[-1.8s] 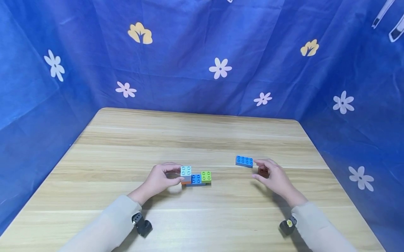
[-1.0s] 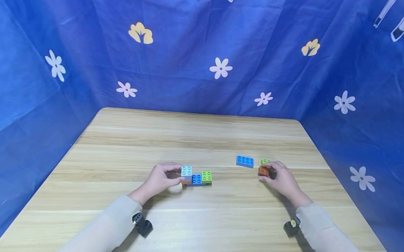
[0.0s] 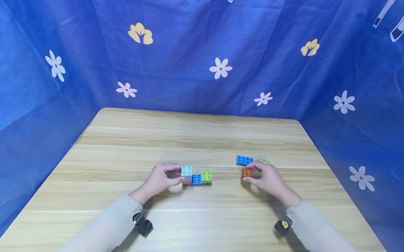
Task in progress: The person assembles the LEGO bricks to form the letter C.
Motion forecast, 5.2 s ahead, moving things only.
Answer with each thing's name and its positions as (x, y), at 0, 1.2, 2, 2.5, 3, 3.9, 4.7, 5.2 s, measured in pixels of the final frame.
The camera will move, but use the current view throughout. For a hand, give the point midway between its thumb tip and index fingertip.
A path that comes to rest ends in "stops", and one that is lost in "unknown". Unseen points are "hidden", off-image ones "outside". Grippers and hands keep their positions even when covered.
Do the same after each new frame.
dark orange square brick: (247, 174) (191, 168) (187, 169) stops
long blue brick: (245, 161) (245, 161) (245, 161) (245, 161) (245, 161) (245, 161) (243, 160) (236, 162)
right hand: (235, 175) (176, 170) (172, 171) (173, 171) (173, 171) (212, 163) (230, 161) (221, 162)

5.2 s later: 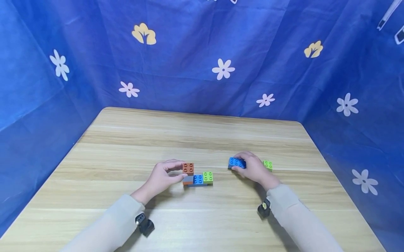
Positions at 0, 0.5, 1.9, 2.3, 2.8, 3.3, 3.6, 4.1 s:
long blue brick: (237, 163) (221, 161) (198, 165) stops
right hand: (223, 163) (205, 161) (181, 167) (182, 167) (183, 168) (183, 168) (182, 167) (194, 168)

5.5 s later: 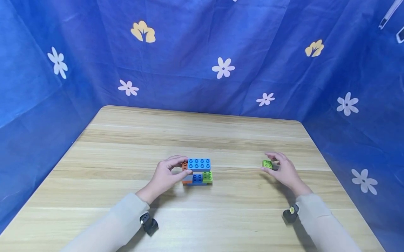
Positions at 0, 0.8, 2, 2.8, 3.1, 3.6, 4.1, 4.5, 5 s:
lime green square brick: (267, 165) (266, 167) (220, 172) (213, 170) stops
right hand: (254, 162) (253, 167) (206, 172) (199, 171) stops

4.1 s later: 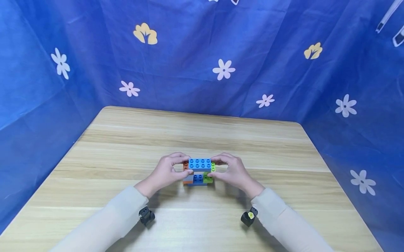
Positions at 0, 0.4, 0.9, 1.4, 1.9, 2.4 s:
left hand: (181, 167) (181, 166) (180, 166) (180, 168) (175, 177) unknown

